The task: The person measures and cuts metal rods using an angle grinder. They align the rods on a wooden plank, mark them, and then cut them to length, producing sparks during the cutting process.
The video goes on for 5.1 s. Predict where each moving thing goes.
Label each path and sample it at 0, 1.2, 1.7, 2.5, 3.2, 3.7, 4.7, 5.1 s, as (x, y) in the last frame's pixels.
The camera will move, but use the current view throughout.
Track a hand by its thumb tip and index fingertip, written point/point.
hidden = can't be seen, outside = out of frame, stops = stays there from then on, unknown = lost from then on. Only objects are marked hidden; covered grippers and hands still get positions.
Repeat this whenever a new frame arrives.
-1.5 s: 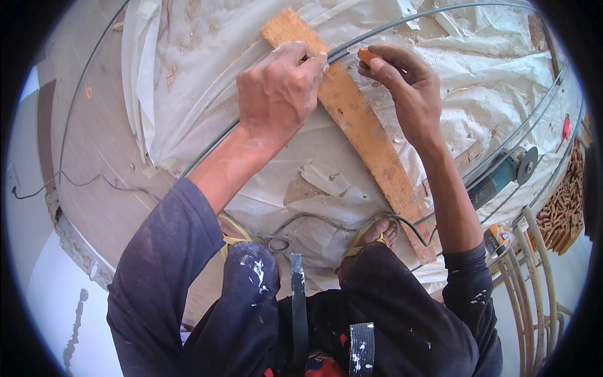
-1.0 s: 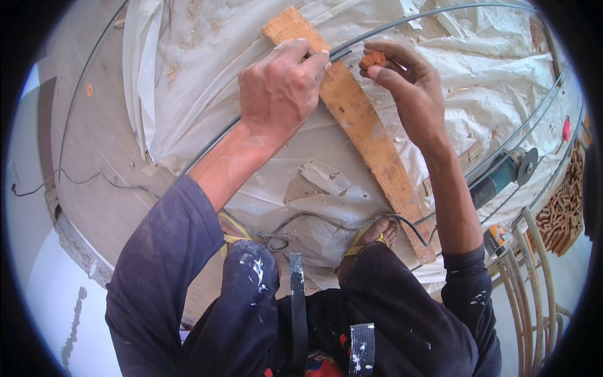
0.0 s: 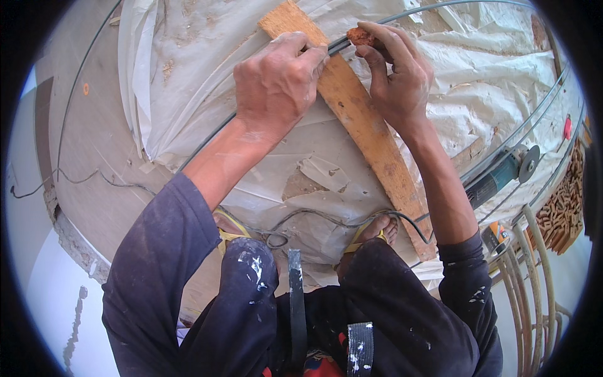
orange brick fragment: (359, 37) (360, 38) (360, 39) (363, 53) (359, 38) (359, 35) (361, 55) (355, 38)
long metal rod: (388, 20) (380, 22) (385, 21) (367, 27) (345, 36) (340, 35) (367, 27) (379, 21)
right hand: (363, 47)/(361, 26) (368, 51)/(363, 33) (365, 49)/(362, 27) (373, 60)/(368, 43) (373, 47)/(366, 29) (373, 49)/(366, 31) (368, 60)/(363, 41) (362, 48)/(358, 27)

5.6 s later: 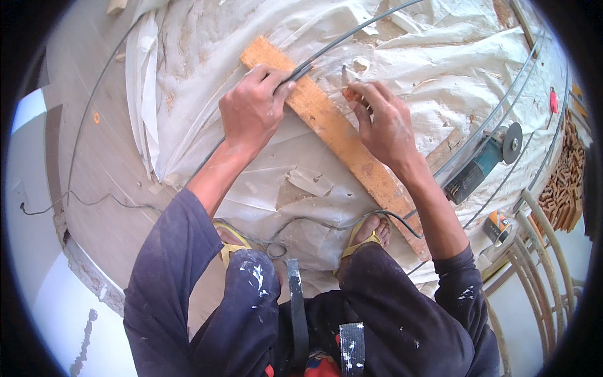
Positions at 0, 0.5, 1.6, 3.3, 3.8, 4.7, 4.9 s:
short metal rod: (204, 164) (235, 139) (448, 157) (529, 221) (480, 320) (468, 219) (480, 204)
long metal rod: (332, 45) (335, 34) (361, 54) (361, 54) (364, 24) (341, 26) (324, 34)
left hand: (290, 86)/(285, 78) (229, 144)/(224, 133) (440, 184)/(446, 144) outside (268, 98)/(248, 97) (265, 94)/(249, 95) (254, 90)/(243, 100)
right hand: (356, 102)/(352, 88) (360, 156)/(360, 138) (345, 185)/(338, 163) (529, 318)/(531, 309) (523, 321)/(520, 316) (433, 252)/(437, 248) (438, 251)/(443, 248)

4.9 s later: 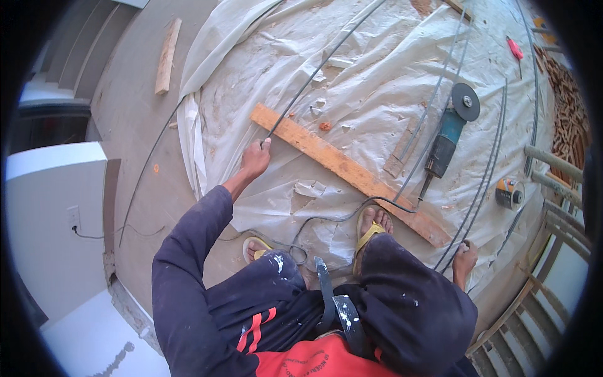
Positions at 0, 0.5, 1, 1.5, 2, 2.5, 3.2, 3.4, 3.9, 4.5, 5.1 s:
short metal rod: (488, 184) (488, 142) stops
teal angle grinder: (449, 131) (453, 132) (462, 134) (462, 131) (379, 40) (448, 42) (382, 133) (379, 138) (392, 132) (384, 134) (380, 129)
left hand: (268, 138)/(264, 148) (272, 139)/(270, 152) (291, 160)/(283, 147) (408, 181)/(406, 171) (395, 121)/(344, 88) (437, 159)/(367, 85) (394, 186)/(363, 173) (395, 197)/(374, 180) (407, 193)/(383, 166) (399, 194)/(372, 159) (397, 193)/(381, 160)
right hand: (463, 245)/(467, 241) (432, 153)/(458, 156) (460, 150)/(456, 153) (468, 210)/(439, 170) (423, 127)/(421, 72) (479, 40)/(430, 33) (402, 128)/(365, 129) (400, 131)/(365, 133) (411, 123)/(374, 130) (405, 122)/(370, 128) (403, 126)/(363, 134)

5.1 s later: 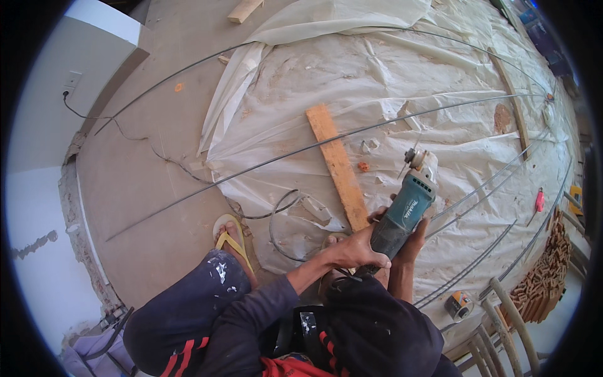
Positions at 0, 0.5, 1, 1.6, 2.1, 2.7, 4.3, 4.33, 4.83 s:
teal angle grinder: (408, 205) (394, 167) (329, 174) (334, 172) stops
left hand: (388, 266)/(387, 226) (373, 225)/(374, 196) (348, 191)/(340, 181) (314, 176)/(308, 170) (287, 152)/(283, 149) (288, 151)/(282, 150) (337, 177)/(332, 172) stops
right hand: (429, 219)/(391, 199) (380, 210)/(397, 179) (337, 210)/(355, 184) (338, 209)/(353, 173) stops

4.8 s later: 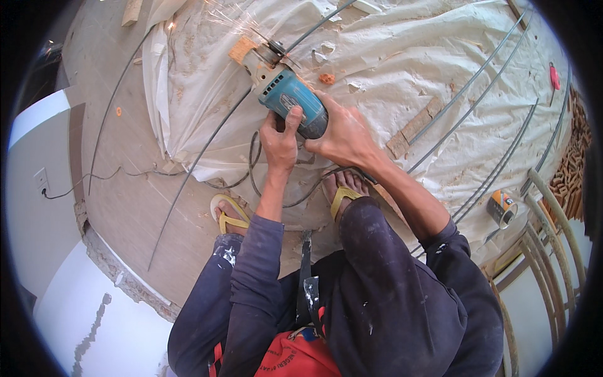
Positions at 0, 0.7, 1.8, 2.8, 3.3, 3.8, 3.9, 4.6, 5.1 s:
long metal rod: (304, 37) (304, 37) (305, 36) (312, 35) (312, 33) (317, 30) stops
teal angle grinder: (288, 98) (292, 99) (291, 98) (300, 97) (300, 98) (298, 95) stops
left hand: (296, 107)/(292, 100) (284, 109)/(283, 103) (238, 107)/(232, 112) (246, 103)/(237, 117) (246, 99)/(238, 120) stops
right hand: (314, 140)/(318, 94) (313, 142)/(318, 93) (314, 142)/(318, 95) (311, 140)/(323, 108) (314, 139)/(326, 112) (313, 140)/(325, 111) stops

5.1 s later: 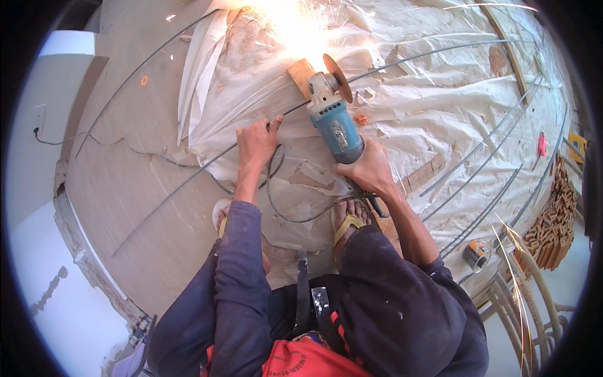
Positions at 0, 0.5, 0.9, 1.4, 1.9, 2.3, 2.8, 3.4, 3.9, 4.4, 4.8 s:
long metal rod: (363, 75) (360, 76) (363, 74) (366, 75) (366, 74) (365, 74) (367, 75) (365, 75) (366, 69) (333, 86) (343, 75)
teal angle grinder: (334, 125) (340, 125) (336, 123) (335, 122) (335, 121) (333, 119) (333, 119) (332, 118) (332, 116) (364, 125) (401, 133)
left hand: (282, 116)/(269, 133) (286, 115)/(272, 133) (284, 115)/(269, 132) (283, 115)/(269, 133) (282, 116)/(269, 132) (282, 116)/(269, 133) (281, 115)/(267, 133) (281, 115)/(267, 133) (280, 115)/(268, 131) (280, 115)/(268, 121) (381, 197)/(385, 166)
right hand: (339, 167)/(349, 144) (340, 167)/(354, 143) (340, 165)/(351, 143) (340, 164)/(352, 144) (341, 163)/(353, 144) (339, 162)/(352, 145) (337, 161)/(351, 143) (338, 161)/(352, 144) (339, 160)/(353, 144) (358, 173)/(367, 150) (388, 184)/(386, 159)

